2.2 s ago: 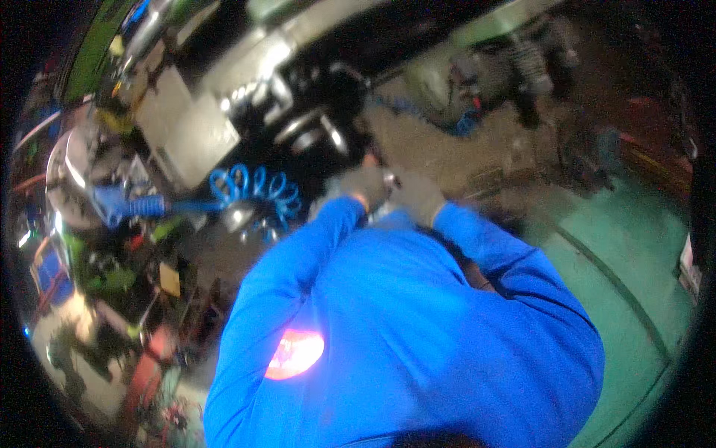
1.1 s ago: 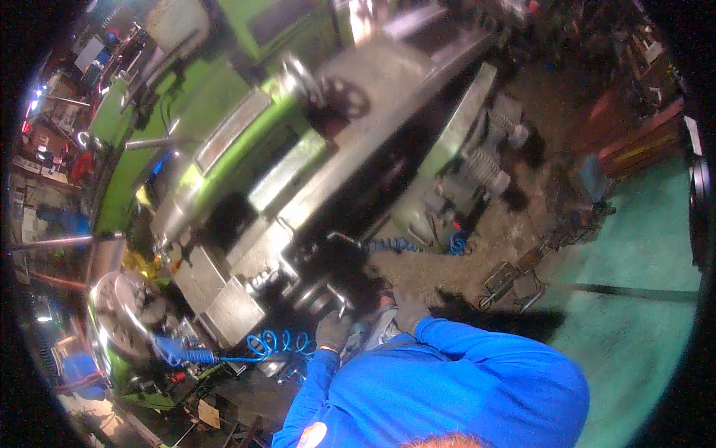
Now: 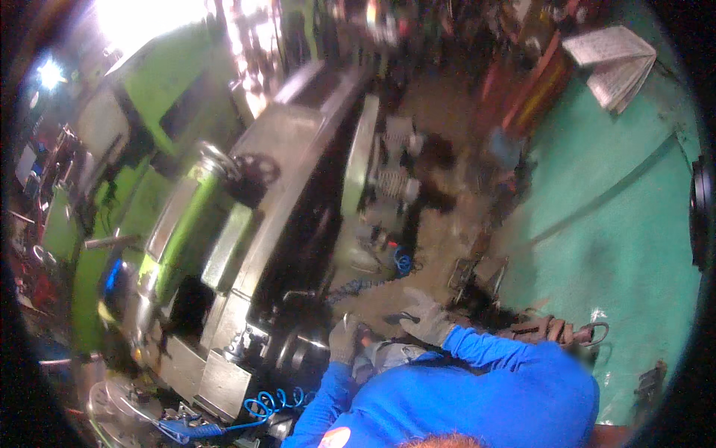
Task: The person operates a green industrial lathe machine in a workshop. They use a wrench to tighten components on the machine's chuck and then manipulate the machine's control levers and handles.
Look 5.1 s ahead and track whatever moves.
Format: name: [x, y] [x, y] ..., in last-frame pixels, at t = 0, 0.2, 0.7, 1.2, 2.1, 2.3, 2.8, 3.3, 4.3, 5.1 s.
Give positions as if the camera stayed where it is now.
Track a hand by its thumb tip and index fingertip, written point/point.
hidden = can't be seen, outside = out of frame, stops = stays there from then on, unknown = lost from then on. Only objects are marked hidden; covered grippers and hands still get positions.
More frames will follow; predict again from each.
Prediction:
small keypad mobile phone: [398, 318] [410, 310] [457, 241] [501, 163] [480, 73] [482, 60] [466, 42] [434, 28] [398, 32] [379, 29]
short metal tube: [346, 321] [382, 293] [423, 237] [473, 153] [466, 72] [467, 61] [453, 42] [425, 32] [383, 44] [396, 59]
left hand: [357, 318]/[359, 318] [391, 291]/[395, 293] [434, 239]/[434, 242] [483, 162]/[476, 154] [472, 74]/[470, 78] [473, 62]/[469, 66] [460, 45]/[457, 46] [431, 33]/[426, 34] [386, 42]/[380, 47] [395, 58]/[393, 66]
right hand: [396, 326]/[388, 312] [417, 313]/[415, 300] [451, 259]/[454, 241] [506, 179]/[499, 167] [483, 87]/[480, 87] [483, 71]/[478, 66] [468, 49]/[460, 50] [436, 33]/[432, 34] [396, 38]/[396, 35] [380, 32]/[380, 31]

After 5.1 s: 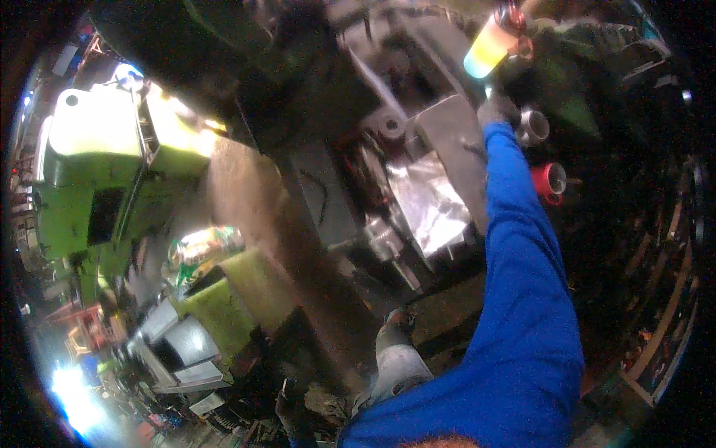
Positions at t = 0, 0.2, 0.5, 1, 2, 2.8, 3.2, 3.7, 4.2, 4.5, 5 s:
short metal tube: [284, 388] [282, 387] [287, 392] [269, 397] [242, 404] [213, 426] [196, 422] [162, 409] [145, 390] [130, 387] [121, 354]
left hand: [291, 381]/[290, 373] [291, 382]/[290, 375] [297, 388]/[296, 379] [303, 418]/[298, 403] [286, 442]/[288, 436] [287, 435]/[290, 432] [221, 428]/[222, 425] [188, 424]/[189, 421] [141, 403]/[141, 400] [120, 388]/[118, 386] [127, 382]/[125, 381]
right hand: [488, 104]/[496, 93] [489, 103]/[499, 87] [470, 128]/[482, 112] [318, 404]/[302, 397] [246, 405]/[244, 399] [215, 428]/[212, 424] [195, 424]/[194, 419] [160, 409]/[161, 407] [144, 391]/[145, 389] [124, 385]/[125, 384] [118, 353]/[118, 351]

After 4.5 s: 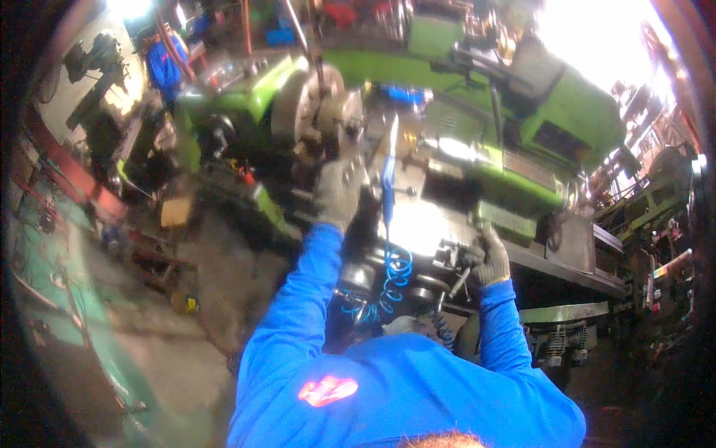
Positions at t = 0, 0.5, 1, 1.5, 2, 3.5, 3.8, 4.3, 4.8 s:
short metal tube: [474, 240] [417, 181] [379, 175] [378, 169] [377, 188] [386, 198] [368, 193] [377, 165] [386, 161]
T-handle metal chuck key: hidden [411, 152] [402, 159] [399, 159] [400, 163] [409, 158] [406, 166] [413, 162] [416, 157]
left hand: [357, 173]/[351, 164] [368, 198]/[363, 191] [357, 192]/[351, 188] [368, 188]/[363, 187] [361, 189]/[358, 181] [361, 195]/[354, 196] [359, 202]/[352, 203] [363, 202]/[355, 204] [369, 192]/[360, 194]
right hand: [485, 224]/[481, 226] [419, 173]/[415, 171] [394, 162]/[396, 165] [392, 165]/[395, 169] [393, 168]/[391, 171] [391, 178]/[388, 183] [374, 185]/[374, 189] [387, 161]/[382, 155] [387, 162]/[383, 164]

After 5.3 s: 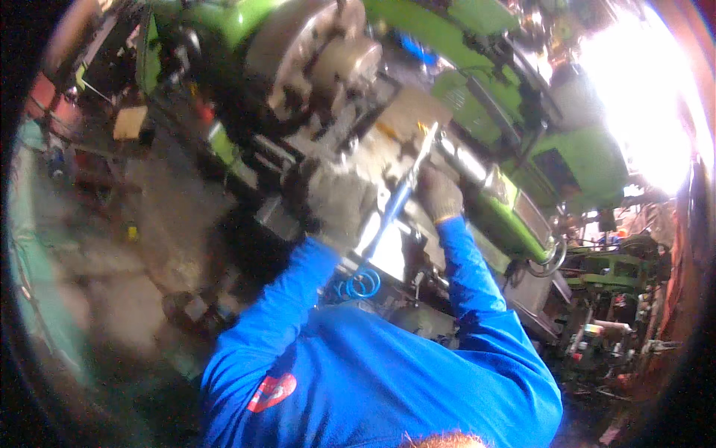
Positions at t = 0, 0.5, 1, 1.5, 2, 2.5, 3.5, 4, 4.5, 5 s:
left hand: [372, 193]/[367, 187] [371, 191]/[364, 185] [365, 185]/[358, 184] [366, 189]/[360, 186] [369, 189]/[362, 183] [363, 186]/[359, 182] [361, 191]/[356, 190] [352, 186]/[352, 192] [364, 187]/[359, 193] [354, 193]/[348, 184]
right hand: [418, 182]/[421, 172] [412, 179]/[423, 164] [416, 170]/[419, 164] [422, 171]/[427, 162] [417, 175]/[429, 163] [416, 171]/[417, 164] [432, 177]/[422, 165] [430, 178]/[422, 164] [430, 185]/[432, 170] [409, 198]/[405, 189]

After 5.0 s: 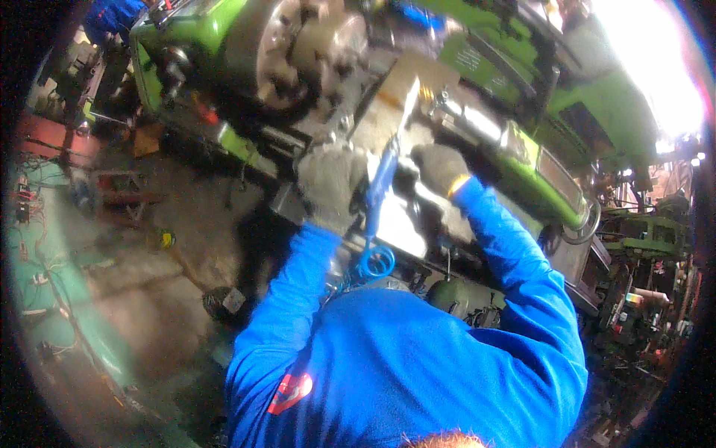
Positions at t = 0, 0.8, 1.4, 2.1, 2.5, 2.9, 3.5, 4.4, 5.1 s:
short metal tube: [409, 165] [430, 135] [452, 80] [450, 83] [450, 81] [448, 85] hidden hidden hidden
left hand: [359, 170]/[351, 161] [357, 162]/[349, 158] [356, 165]/[350, 159] [351, 188]/[344, 180] [359, 185]/[355, 179] [356, 183]/[349, 174] [353, 177]/[351, 170] [349, 180]/[342, 176] [356, 176]/[344, 167]
right hand: [423, 168]/[418, 159] [431, 142]/[434, 137] [453, 78]/[447, 77] [446, 82]/[440, 84] [450, 79]/[446, 86] [449, 70]/[445, 84] [452, 83]/[448, 83] [438, 96]/[430, 93] [444, 94]/[444, 95]

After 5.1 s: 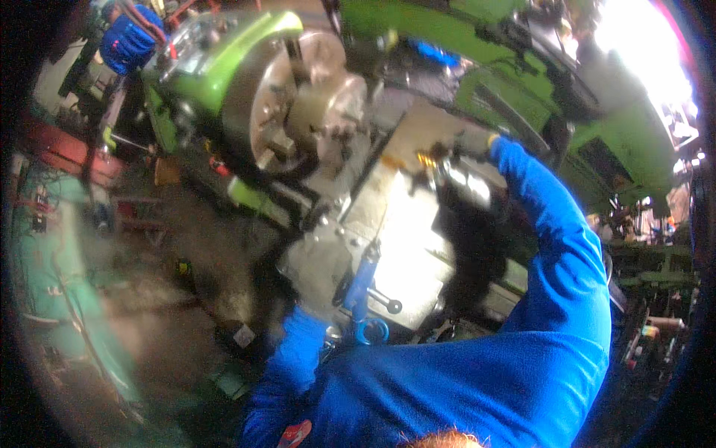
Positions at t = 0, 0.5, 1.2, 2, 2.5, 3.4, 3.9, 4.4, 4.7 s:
T-handle metal chuck key: [443, 165] [443, 165] [445, 167] [439, 168] [437, 168] [429, 163] [415, 168] [419, 163] [422, 163]
right hand: [451, 154]/[452, 152] [441, 159]/[440, 160] [449, 150]/[443, 149] [439, 156]/[435, 155] [460, 107]/[459, 106] [433, 171]/[423, 168] [398, 188]/[394, 181] [410, 198]/[407, 197] [406, 185]/[409, 177]

